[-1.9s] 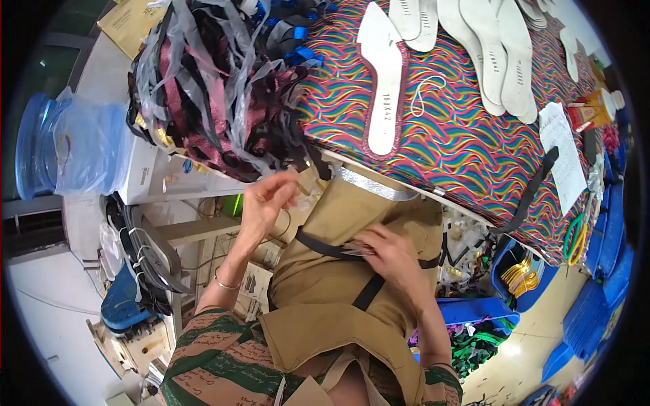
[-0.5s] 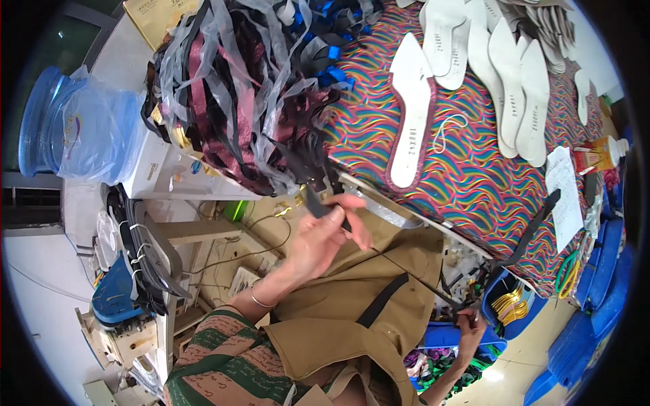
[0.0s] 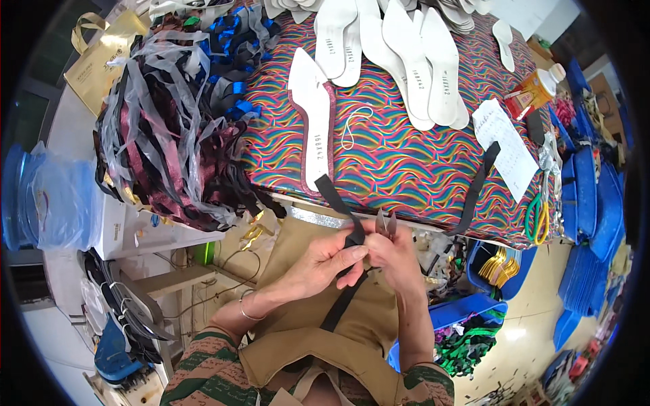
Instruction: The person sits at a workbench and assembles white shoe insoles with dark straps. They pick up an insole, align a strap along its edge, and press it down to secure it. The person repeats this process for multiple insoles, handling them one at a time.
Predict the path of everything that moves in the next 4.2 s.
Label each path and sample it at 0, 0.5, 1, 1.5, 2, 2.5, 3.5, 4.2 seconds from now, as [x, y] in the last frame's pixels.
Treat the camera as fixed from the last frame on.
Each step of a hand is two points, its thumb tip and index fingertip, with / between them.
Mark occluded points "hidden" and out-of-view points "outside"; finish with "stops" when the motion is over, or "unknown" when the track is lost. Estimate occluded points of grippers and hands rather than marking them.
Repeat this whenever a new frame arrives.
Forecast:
long black and maroon glitter strap: [350, 223] [368, 217] [350, 243] [371, 202] [374, 202] [385, 224] [439, 158] [429, 160]
small metal thread snips: [386, 224] [387, 242] [389, 270] [414, 198] [385, 220] [407, 215] [470, 113] [467, 104]
white pointed insole: [442, 67] [442, 67] [442, 67] [442, 67] [442, 67] [442, 67] [442, 67] [410, 64]
left hand: [361, 248]/[374, 253] [341, 217]/[357, 205] [338, 196]/[334, 213] [360, 205]/[357, 226] [370, 209]/[373, 204] [385, 221]/[390, 213] [415, 68]/[399, 46] [414, 65]/[421, 54]
right hand: [368, 233]/[358, 231] [362, 237]/[369, 232] [362, 258]/[367, 250] [381, 200]/[381, 198] [395, 231]/[386, 226] [404, 225]/[403, 217] [462, 107]/[460, 114] [453, 102]/[445, 107]

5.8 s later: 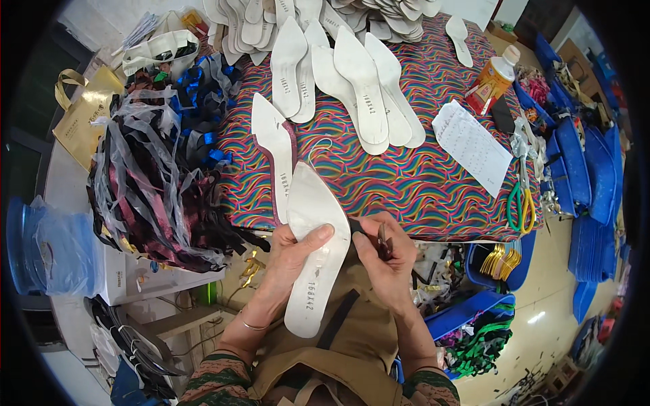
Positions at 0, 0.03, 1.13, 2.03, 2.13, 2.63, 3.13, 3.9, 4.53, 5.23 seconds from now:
long black and maroon glitter strap: [355, 227] [356, 228] [360, 240] [363, 239] [370, 238] [380, 235] [353, 265] [361, 252] [376, 244] [361, 278]
small metal thread snips: [383, 242] [382, 243] [375, 266] [391, 246] [393, 243] [402, 231] [396, 259] [385, 300] [403, 279] [413, 255]
white pointed insole: [317, 249] [317, 249] [327, 232] [330, 194] [339, 204] [351, 231] [306, 190] [281, 202] [309, 230] [333, 268]
left hand: [328, 228]/[336, 226] [328, 228]/[336, 226] [340, 201]/[355, 197] [349, 208]/[367, 223] [357, 221]/[371, 239] [374, 263]/[380, 259] [336, 197]/[343, 195] [291, 188]/[308, 200] [344, 238]/[352, 226] [331, 278]/[341, 261]
right hand: [358, 241]/[357, 226] [357, 241]/[356, 226] [357, 263]/[356, 258] [369, 276]/[367, 269] [379, 256]/[379, 244] [382, 223]/[382, 226] [363, 286]/[360, 271] [375, 275]/[376, 261] [381, 259]/[383, 249] [388, 273]/[374, 265]

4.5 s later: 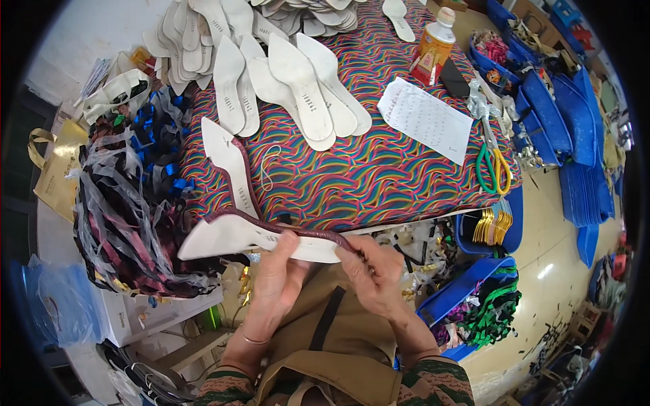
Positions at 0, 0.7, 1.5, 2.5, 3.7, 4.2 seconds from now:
long black and maroon glitter strap: [333, 239] [321, 275] [320, 253] [327, 241] [375, 233] [405, 159]
small metal thread snips: [368, 268] [371, 243] [364, 265] [353, 253] [516, 247] [564, 69]
white pointed insole: [262, 238] [291, 269] [301, 277] [304, 249] [194, 206] [216, 221]
left hand: [301, 239]/[307, 226] [293, 280]/[299, 262] [310, 252]/[321, 228] [328, 256]/[335, 232] [178, 182]/[187, 183] [204, 202]/[214, 200]
right hand: [340, 253]/[341, 242] [346, 266]/[334, 259] [330, 271]/[332, 268] [324, 257]/[325, 246] [498, 260]/[499, 255] [554, 62]/[557, 64]

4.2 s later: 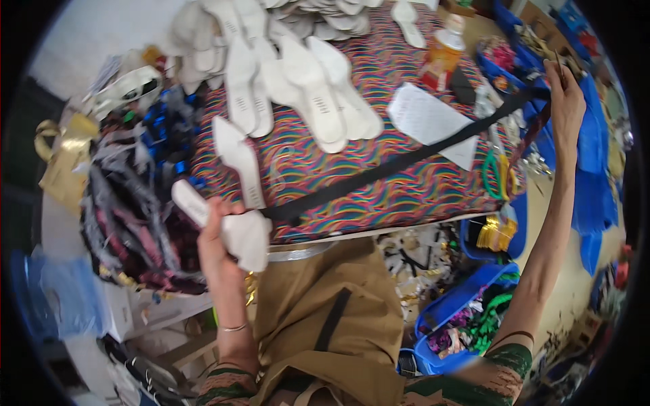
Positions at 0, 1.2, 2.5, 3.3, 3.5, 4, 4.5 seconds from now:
long black and maroon glitter strap: [406, 162] [358, 164] [360, 165] [380, 159] stops
small metal thread snips: [560, 71] [299, 211] [336, 245] [355, 259] [355, 247] [356, 207] [358, 181]
white pointed insole: [223, 223] [221, 229] [243, 226] [259, 236] [270, 247] [295, 263] [299, 263]
left hand: [212, 204]/[221, 203] [223, 212]/[232, 210] [303, 240]/[296, 209] [300, 234]/[305, 241] [318, 245]/[324, 248] [334, 262]/[341, 263] [334, 255]/[337, 275]
right hand: [549, 64]/[553, 66] [304, 227]/[299, 220] [315, 250]/[349, 257] [331, 256]/[345, 267] [345, 233]/[352, 241] [331, 211]/[329, 211] [343, 179]/[326, 197]

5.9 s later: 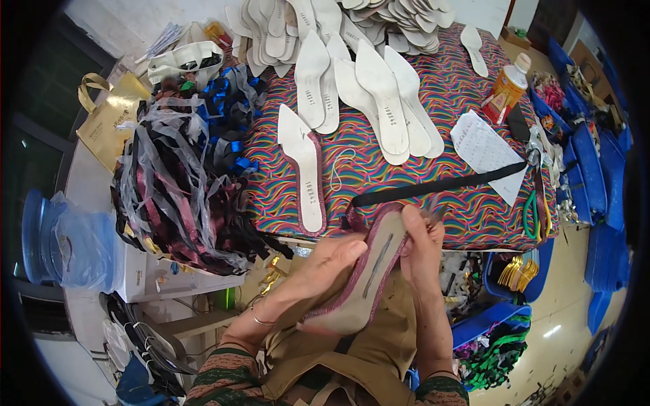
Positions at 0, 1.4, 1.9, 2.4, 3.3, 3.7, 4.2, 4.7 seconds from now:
long black and maroon glitter strap: [437, 186] [441, 188] [454, 186] [396, 230] [424, 242] [448, 199] [430, 184] [424, 195]
small metal thread snips: [431, 216] [382, 203] [384, 203] [450, 269] [478, 228] [479, 211] [453, 128] [434, 130]
white pointed insole: [368, 274] [281, 147] stops
left hand: [360, 250]/[374, 246] [295, 181]/[276, 151] [349, 240]/[351, 230] [257, 139]/[260, 147] [408, 262]/[418, 257] [430, 233]/[434, 218] [398, 134]/[387, 125] [405, 118]/[373, 77]
right hand: [410, 209]/[406, 227] [376, 203]/[378, 193] [398, 214]/[398, 200] [445, 275]/[444, 265] [438, 232]/[441, 225] [455, 197]/[459, 192] [436, 122]/[433, 124] [427, 131]/[425, 137]

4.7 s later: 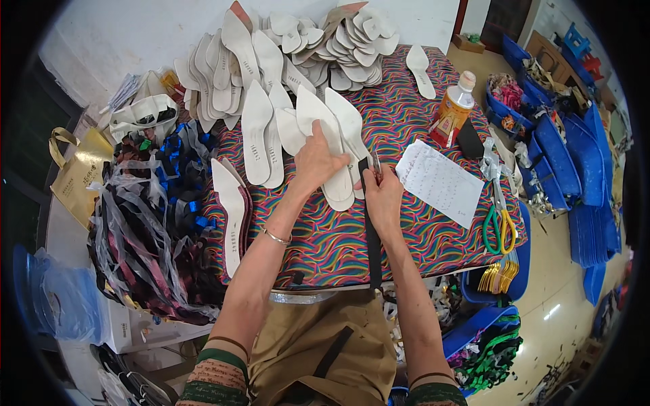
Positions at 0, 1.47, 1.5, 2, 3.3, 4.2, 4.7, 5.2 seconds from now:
long black and maroon glitter strap: [373, 233] [378, 225] [378, 224] [378, 225] [440, 304] [406, 270] [359, 275] [353, 277]
small metal thread snips: [377, 167] [390, 155] [390, 155] [396, 163] [516, 338] [440, 282] [391, 282] [383, 290]
white pointed insole: [325, 142] [299, 157] [298, 157] [320, 161] [315, 189] [322, 266] [316, 281] [317, 281]
white pointed insole: hidden [298, 190] [298, 190] [317, 197] [447, 246] [311, 172] stops
left hand: [347, 159]/[313, 121] [311, 178]/[306, 148] [313, 180]/[308, 150] [337, 203]/[331, 158] [282, 125]/[292, 132] [333, 263]/[344, 258] [331, 277]/[336, 267] [331, 277]/[336, 270]
right hand: [369, 170]/[369, 175] [377, 160]/[376, 162] [377, 160]/[376, 162] [380, 161]/[379, 162] [504, 291]/[504, 291] [408, 269]/[412, 263] [363, 275]/[363, 267] [360, 283]/[358, 268]

